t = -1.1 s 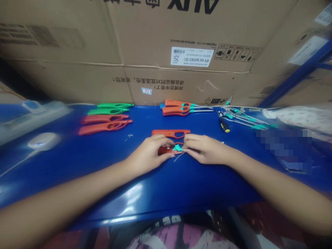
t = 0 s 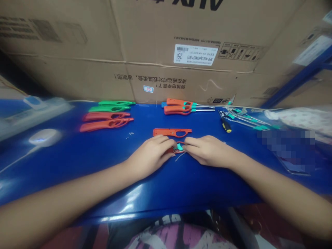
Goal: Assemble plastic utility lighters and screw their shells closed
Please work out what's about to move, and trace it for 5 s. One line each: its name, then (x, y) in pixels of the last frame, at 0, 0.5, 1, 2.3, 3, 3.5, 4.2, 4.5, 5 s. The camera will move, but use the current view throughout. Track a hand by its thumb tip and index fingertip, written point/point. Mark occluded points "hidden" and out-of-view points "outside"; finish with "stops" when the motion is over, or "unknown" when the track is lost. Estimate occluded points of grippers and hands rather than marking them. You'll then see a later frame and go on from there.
right hand: (188, 150)/(185, 150) (189, 151)/(186, 152) (187, 150)/(187, 153) (187, 151)/(185, 153) (190, 151)/(190, 154) stops

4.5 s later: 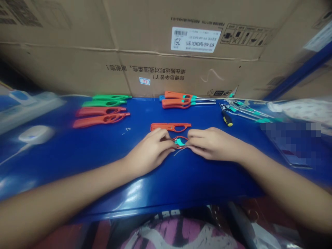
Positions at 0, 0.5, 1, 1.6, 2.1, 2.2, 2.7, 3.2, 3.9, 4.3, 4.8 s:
left hand: (174, 149)/(178, 149) (174, 148)/(177, 149) (173, 147)/(175, 143) (173, 148)/(176, 139) (174, 148)/(180, 142) (174, 148)/(180, 142) (174, 147)/(180, 143) (174, 148)/(178, 148) (175, 149)/(185, 145) (174, 149)/(184, 146) (173, 148)/(184, 138)
right hand: (190, 146)/(191, 148) (187, 146)/(189, 147) (187, 148)/(192, 152) (188, 146)/(185, 148) (187, 146)/(184, 145) (187, 146)/(183, 145) (187, 144)/(186, 144) (191, 142)/(188, 143) stops

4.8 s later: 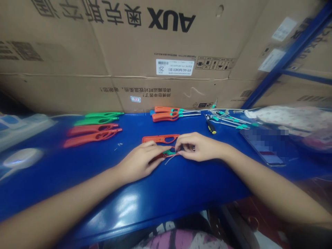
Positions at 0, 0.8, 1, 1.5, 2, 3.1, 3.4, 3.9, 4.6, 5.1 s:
orange lighter body with teal trigger and metal nozzle: (165, 155) (163, 155) (163, 154) (163, 154) (163, 154) (160, 157) (160, 160) stops
clear lighter fuel tank with valve: hidden hidden hidden (232, 106) (169, 135) (152, 146) (152, 148) (152, 153) (152, 160) (153, 161)
left hand: (163, 159)/(173, 149) (161, 159)/(168, 149) (161, 158)/(168, 148) (162, 159)/(168, 150) (164, 153)/(169, 141) (156, 149)/(157, 141) (156, 152)/(160, 144) (157, 153)/(161, 148) (159, 161)/(162, 156) (161, 161)/(164, 158)
right hand: (182, 153)/(178, 153) (220, 117)/(223, 115) (219, 118)/(222, 115) (225, 108)/(225, 105) (171, 142)/(174, 140) (170, 163)/(169, 163) (168, 159)/(169, 161) (166, 160)/(168, 160) (164, 157)/(168, 157) (166, 157)/(169, 158)

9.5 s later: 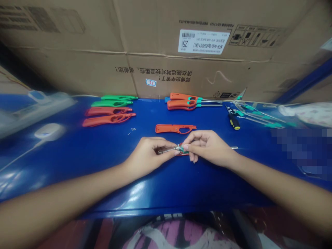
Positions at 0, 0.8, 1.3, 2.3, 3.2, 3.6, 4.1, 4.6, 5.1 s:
left hand: (179, 152)/(180, 150) (179, 154)/(181, 151) (179, 152)/(181, 149) (178, 154)/(182, 148) (169, 155)/(174, 152) (167, 155)/(171, 153) (165, 155)/(166, 154) (166, 155)/(168, 154) (163, 154)/(168, 153)
right hand: (181, 147)/(184, 147) (180, 149)/(184, 150) (180, 147)/(183, 150) (185, 148)/(185, 151) (191, 153)/(190, 155) (191, 154)/(190, 155) (193, 152)/(190, 154) (188, 153)/(192, 154) (188, 160)/(176, 151)

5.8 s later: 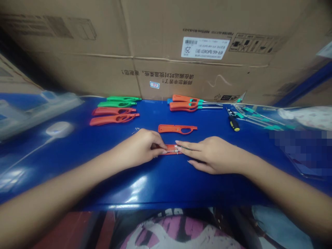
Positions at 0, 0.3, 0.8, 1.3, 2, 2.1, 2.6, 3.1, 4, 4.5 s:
orange lighter body with teal trigger and metal nozzle: (174, 149) (174, 149) (175, 149) (177, 147) (177, 144) (177, 144) (177, 146) (177, 146) (178, 144) (179, 142)
orange lighter shell cover half: (177, 129) (177, 129) (177, 129) (177, 129) (180, 128) (180, 133) (178, 141) (178, 143) (178, 140) (179, 139)
left hand: (166, 151)/(169, 152) (166, 151)/(169, 152) (167, 152)/(169, 152) (164, 152)/(168, 149) (169, 139)/(175, 124) (169, 140)/(176, 128) (173, 149)/(175, 140) (171, 149)/(175, 141) (171, 148)/(173, 138) (172, 145)/(174, 139)
right hand: (191, 163)/(177, 150) (191, 165)/(177, 150) (190, 165)/(177, 149) (199, 130)/(191, 127) (194, 128)/(195, 129) (194, 130)/(194, 130) (190, 146)/(184, 136) (189, 149)/(183, 140) (192, 147)/(188, 143) (193, 144)/(192, 143)

